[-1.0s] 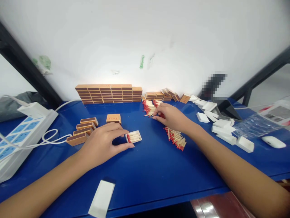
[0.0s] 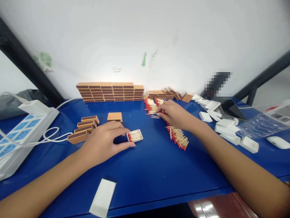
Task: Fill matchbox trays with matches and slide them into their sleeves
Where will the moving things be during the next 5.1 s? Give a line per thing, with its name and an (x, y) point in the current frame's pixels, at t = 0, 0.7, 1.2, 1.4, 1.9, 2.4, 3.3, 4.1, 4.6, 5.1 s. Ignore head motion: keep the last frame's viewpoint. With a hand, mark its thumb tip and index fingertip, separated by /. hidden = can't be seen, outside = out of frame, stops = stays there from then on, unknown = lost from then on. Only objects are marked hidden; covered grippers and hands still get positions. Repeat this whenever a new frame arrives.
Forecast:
small bunch of red-tipped matches: (155, 117) (154, 119) (145, 126) (139, 131) hidden hidden hidden hidden hidden hidden
small bunch of red-tipped matches: hidden hidden hidden hidden hidden (151, 113) (150, 118) (150, 120) (136, 134) (136, 135)
right hand: (158, 114)/(158, 116) (157, 116)/(158, 119) (148, 124)/(149, 127) (143, 130)/(144, 132) (144, 125)/(144, 127) (154, 114)/(151, 114) (151, 118)/(149, 119) (152, 118)/(153, 121) (141, 133)/(142, 136) (139, 135)/(141, 138)

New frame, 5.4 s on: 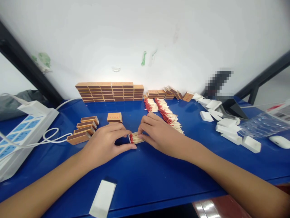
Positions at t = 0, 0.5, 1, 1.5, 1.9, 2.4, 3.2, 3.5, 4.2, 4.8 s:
small bunch of red-tipped matches: hidden (152, 114) (152, 115) (152, 115) (152, 115) (151, 115) (149, 117) (150, 118) (151, 119) (149, 120)
right hand: (140, 134)/(140, 137) (155, 114)/(154, 114) (154, 115)/(152, 114) (155, 115)/(152, 113) (154, 114)/(151, 113) (153, 116)/(153, 117) (151, 120)/(150, 118) (156, 122)/(155, 122) (150, 117)/(153, 119) (150, 118)/(151, 121)

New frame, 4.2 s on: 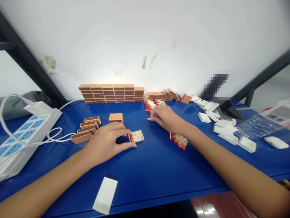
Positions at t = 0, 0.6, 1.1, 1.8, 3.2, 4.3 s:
brown matchbox sleeve: (92, 120) (92, 120) (92, 120) (92, 120) (92, 120) (102, 113)
small bunch of red-tipped matches: (151, 119) (150, 121) (137, 133) (137, 135) hidden hidden
right hand: (151, 118)/(153, 120) (150, 118)/(152, 122) (138, 131)/(139, 135) (139, 132)/(141, 135) (132, 123)/(130, 119) (106, 114)/(110, 112)

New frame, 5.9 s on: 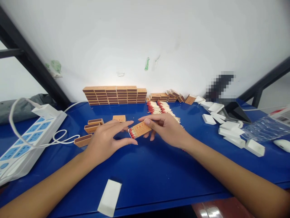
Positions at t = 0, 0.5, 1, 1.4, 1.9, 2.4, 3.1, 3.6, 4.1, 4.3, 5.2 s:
brown matchbox sleeve: (141, 129) (134, 135) (136, 123) (132, 121) stops
white matchbox tray: (110, 197) (110, 197) (110, 197) (110, 197) (109, 199) (137, 138) (138, 137) stops
small bunch of red-tipped matches: hidden hidden hidden hidden hidden hidden (156, 116) (157, 119) (146, 126) (138, 135) (140, 139)
left hand: (136, 143)/(134, 123) (138, 145)/(138, 124) (123, 126)/(117, 109) (121, 125)/(119, 119) (119, 117)/(119, 109) (139, 145)/(137, 130) (136, 142)/(134, 132) (135, 142)/(134, 135) stops
right hand: (142, 121)/(137, 123) (138, 129)/(125, 128) (140, 128)/(139, 121) (136, 127)/(135, 119) (118, 211)/(100, 196) (146, 140)/(141, 127) (157, 114)/(159, 116) (155, 118)/(157, 117) (147, 124)/(148, 126) (140, 134)/(140, 136) (157, 115)/(158, 117)

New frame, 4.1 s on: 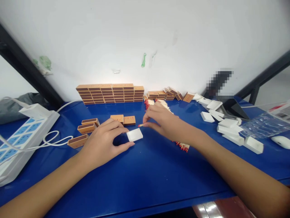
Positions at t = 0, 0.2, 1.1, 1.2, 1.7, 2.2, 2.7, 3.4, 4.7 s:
small bunch of red-tipped matches: (143, 125) (135, 135) (137, 139) (136, 140) (136, 139) hidden hidden hidden hidden
small bunch of red-tipped matches: hidden hidden hidden hidden (155, 116) (136, 139) hidden hidden hidden
small bunch of red-tipped matches: hidden hidden hidden hidden hidden hidden (155, 114) (146, 120) hidden
right hand: (144, 123)/(145, 125) (136, 133)/(137, 136) (155, 113)/(156, 115) (155, 113)/(156, 115) (154, 114)/(157, 118) (138, 136)/(138, 139) (157, 115)/(158, 116) (149, 118)/(151, 121) (155, 112)/(154, 113)

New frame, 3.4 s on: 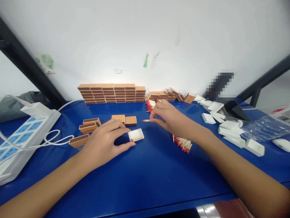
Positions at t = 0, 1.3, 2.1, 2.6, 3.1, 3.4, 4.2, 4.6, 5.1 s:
small bunch of red-tipped matches: hidden (155, 113) (156, 116) (156, 118) (156, 118) (155, 119) (137, 135) stops
right hand: (151, 119)/(152, 121) (157, 112)/(156, 114) (156, 114)/(158, 117) (158, 117)/(159, 120) (157, 117)/(159, 120) (158, 117)/(160, 122) (139, 134)/(142, 134) (141, 131)/(143, 134) (139, 131)/(143, 135)

